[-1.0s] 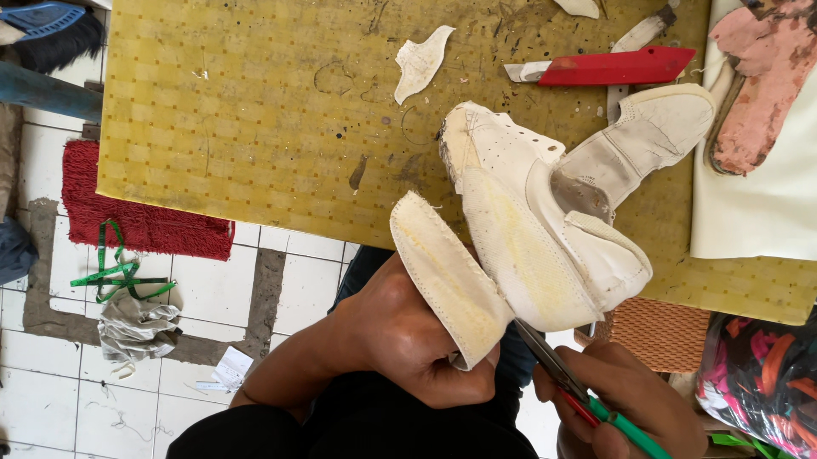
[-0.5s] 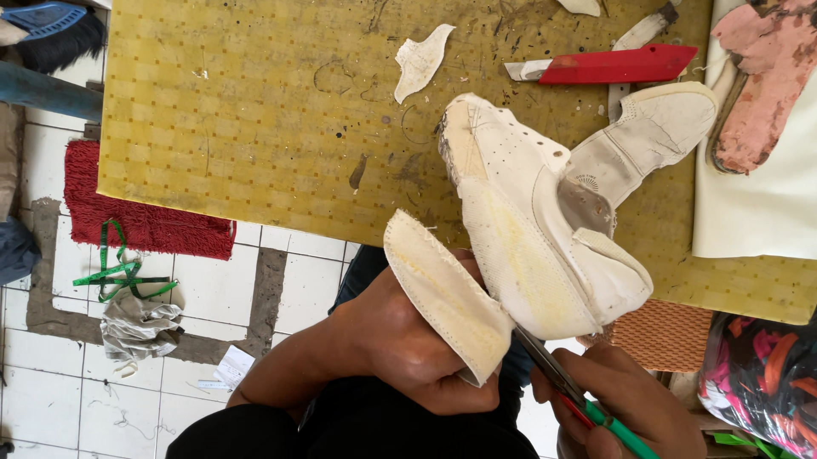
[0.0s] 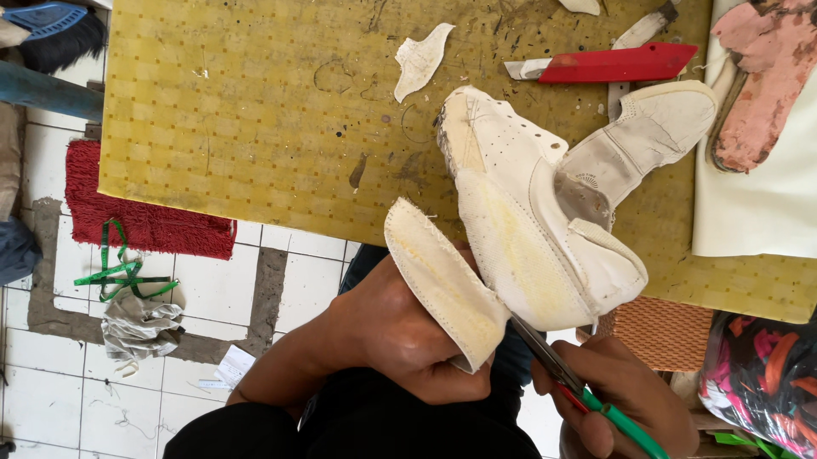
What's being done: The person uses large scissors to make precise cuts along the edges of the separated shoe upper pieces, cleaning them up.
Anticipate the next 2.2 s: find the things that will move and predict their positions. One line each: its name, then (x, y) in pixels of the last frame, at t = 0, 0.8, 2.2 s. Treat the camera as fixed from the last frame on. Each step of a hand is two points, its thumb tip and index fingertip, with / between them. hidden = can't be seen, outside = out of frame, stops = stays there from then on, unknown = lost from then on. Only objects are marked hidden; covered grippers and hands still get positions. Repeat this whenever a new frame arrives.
white shoe upper with flap: (527, 232) (537, 225) (543, 224)
left hand: (495, 339)/(448, 338) (496, 303)/(479, 321) (496, 308)/(477, 322)
right hand: (608, 436)/(539, 398) (578, 431)/(521, 408) (578, 428)/(512, 400)

